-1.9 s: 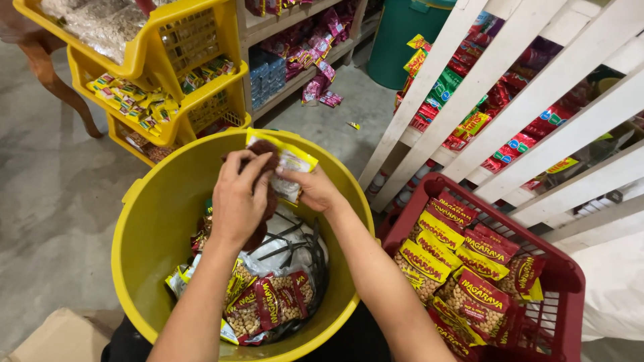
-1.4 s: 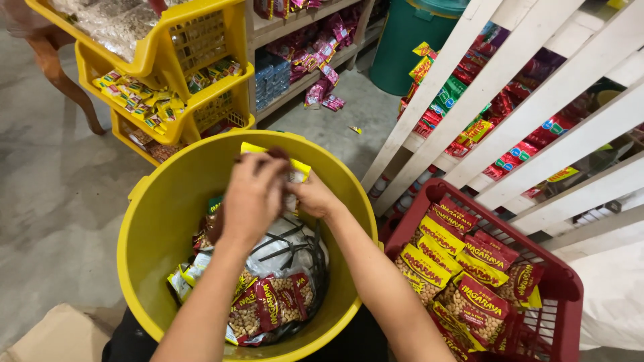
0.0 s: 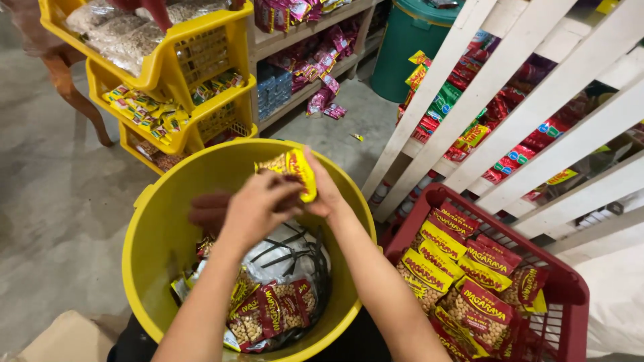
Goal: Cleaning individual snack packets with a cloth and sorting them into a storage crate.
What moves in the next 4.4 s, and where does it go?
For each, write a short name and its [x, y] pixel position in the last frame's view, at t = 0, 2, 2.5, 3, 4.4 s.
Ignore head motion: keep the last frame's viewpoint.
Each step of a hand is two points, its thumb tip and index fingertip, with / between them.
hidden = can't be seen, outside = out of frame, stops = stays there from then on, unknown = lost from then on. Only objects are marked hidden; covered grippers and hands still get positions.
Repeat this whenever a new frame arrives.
dark brown cloth: [213, 211] hidden hidden [230, 226] [223, 189]
yellow Nagaraya snack packet: [292, 174] [555, 323] [536, 343] [497, 338] [497, 338]
yellow Nagaraya snack packet: hidden [234, 288] [234, 288] [234, 288] [254, 161]
right hand: [309, 148]/[280, 157] [543, 311]/[545, 304] [543, 336]/[550, 336] [508, 314]/[525, 315] [268, 158]/[257, 150]

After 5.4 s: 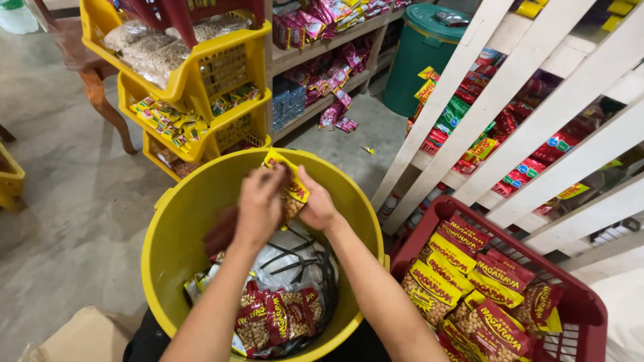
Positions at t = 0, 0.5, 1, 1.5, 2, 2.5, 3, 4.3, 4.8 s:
dark brown cloth: [225, 227] [259, 207] [270, 254] [297, 228] [260, 198] [286, 239] [264, 250] [270, 224] [284, 236]
yellow Nagaraya snack packet: [287, 187] [284, 192] [298, 172] [305, 165] [287, 179] [294, 168] [305, 170] [288, 192] [280, 175]
left hand: [278, 192]/[284, 169] [261, 178]/[257, 157] [295, 210]/[312, 196] [295, 196]/[290, 177] [254, 180]/[247, 161] [303, 213]/[318, 189] [288, 213]/[307, 198] [267, 183]/[262, 162] [295, 193]/[282, 174]
right hand: [302, 166]/[275, 168] [306, 164]/[271, 169] [326, 153]/[292, 156] [321, 160]/[297, 154] [303, 165]/[275, 160] [325, 155]/[289, 158] [340, 148]/[298, 148] [305, 167]/[274, 171] [340, 158]/[276, 166]

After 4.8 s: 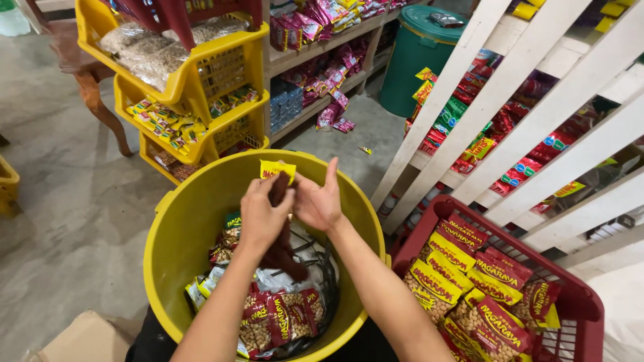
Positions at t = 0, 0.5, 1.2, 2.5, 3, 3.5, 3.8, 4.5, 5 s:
dark brown cloth: [282, 236] [251, 242] [232, 225] [214, 231] [219, 229] [261, 241] [303, 205] [305, 241] [268, 203]
yellow Nagaraya snack packet: [278, 175] [271, 185] [295, 158] [275, 183] [277, 195] [278, 189] [295, 164] [292, 159] [288, 181]
left hand: [292, 193]/[279, 173] [241, 175]/[243, 169] [213, 160]/[200, 167] [272, 181]/[271, 171] [279, 185]/[277, 175] [275, 183]/[272, 173] [306, 214]/[314, 199] [308, 203]/[309, 191] [270, 181]/[267, 171]
right hand: [337, 158]/[273, 165] [303, 167]/[275, 170] [305, 163]/[287, 157] [277, 206]/[271, 194] [287, 182]/[266, 183] [291, 174]/[266, 182] [332, 158]/[305, 147] [321, 157]/[290, 156] [284, 196]/[277, 181]

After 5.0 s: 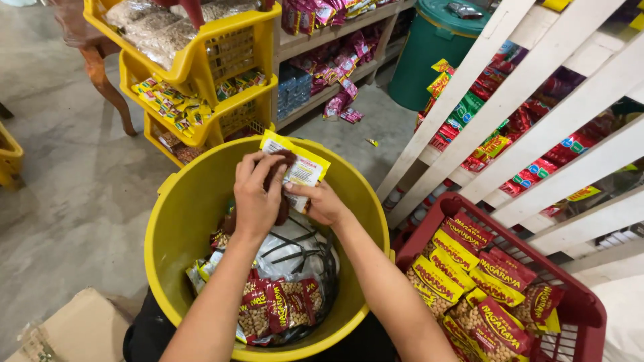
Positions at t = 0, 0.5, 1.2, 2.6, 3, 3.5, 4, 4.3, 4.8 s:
dark brown cloth: [277, 191] [250, 186] [280, 218] [292, 236] [260, 232] [276, 224] [275, 228] [266, 208] [287, 228]
yellow Nagaraya snack packet: [297, 169] [290, 176] [297, 177] [307, 161] [322, 156] [293, 179] [306, 170] [291, 161] [315, 155]
left hand: [279, 168]/[277, 157] [253, 154]/[247, 147] [289, 170]/[286, 161] [316, 217]/[323, 207] [281, 179]/[282, 171] [285, 173]/[283, 165] [284, 182]/[284, 170] [282, 176]/[274, 161] [306, 186]/[293, 169]
right hand: [292, 184]/[286, 168] [289, 192]/[280, 173] [311, 157]/[286, 159] [346, 144]/[310, 134] [363, 140]/[333, 122] [316, 151]/[281, 149] [337, 145]/[310, 146] [328, 147]/[317, 147] [339, 142]/[303, 138]

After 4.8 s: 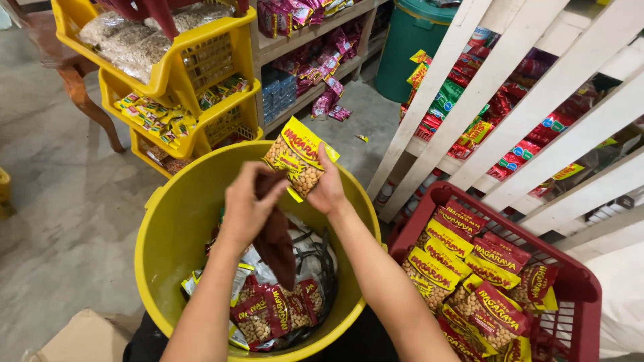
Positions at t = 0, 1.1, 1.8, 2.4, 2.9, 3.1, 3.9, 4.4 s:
dark brown cloth: [275, 231] [218, 225] [271, 234] [273, 242] [253, 236] [244, 212] [255, 207] [278, 235]
yellow Nagaraya snack packet: [299, 158] [283, 187] [286, 190] [281, 170] [297, 161] [299, 159] [282, 166] [289, 169]
left hand: [290, 188]/[276, 173] [267, 181]/[270, 165] [276, 182]/[281, 170] [299, 201]/[302, 190] [258, 190]/[266, 176] [227, 162]/[225, 154] [240, 166]/[232, 161] [301, 206]/[304, 197]
right hand: [321, 142]/[286, 141] [295, 167]/[268, 170] [281, 204]/[269, 183] [308, 153]/[278, 159] [322, 145]/[293, 140] [316, 148]/[289, 146] [305, 152]/[272, 149] [304, 164]/[282, 166]

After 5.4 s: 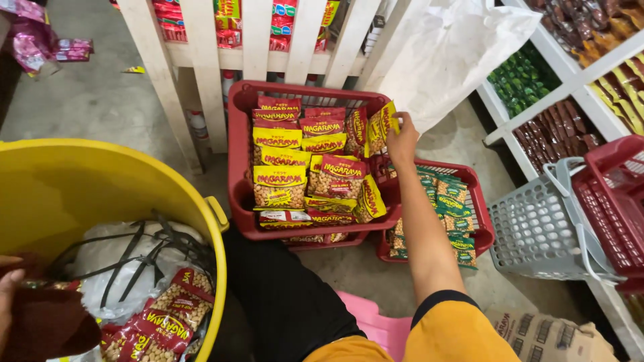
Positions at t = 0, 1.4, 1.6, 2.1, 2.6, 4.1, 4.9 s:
dark brown cloth: [48, 320] outside outside outside outside outside outside
yellow Nagaraya snack packet: [381, 129] hidden hidden hidden hidden hidden [312, 134]
yellow Nagaraya snack packet: hidden hidden [43, 297] outside outside outside outside
left hand: [18, 267]/[21, 268] outside outside outside outside outside outside
right hand: [392, 127]/[396, 113] outside [55, 310]/[61, 316] outside outside outside outside

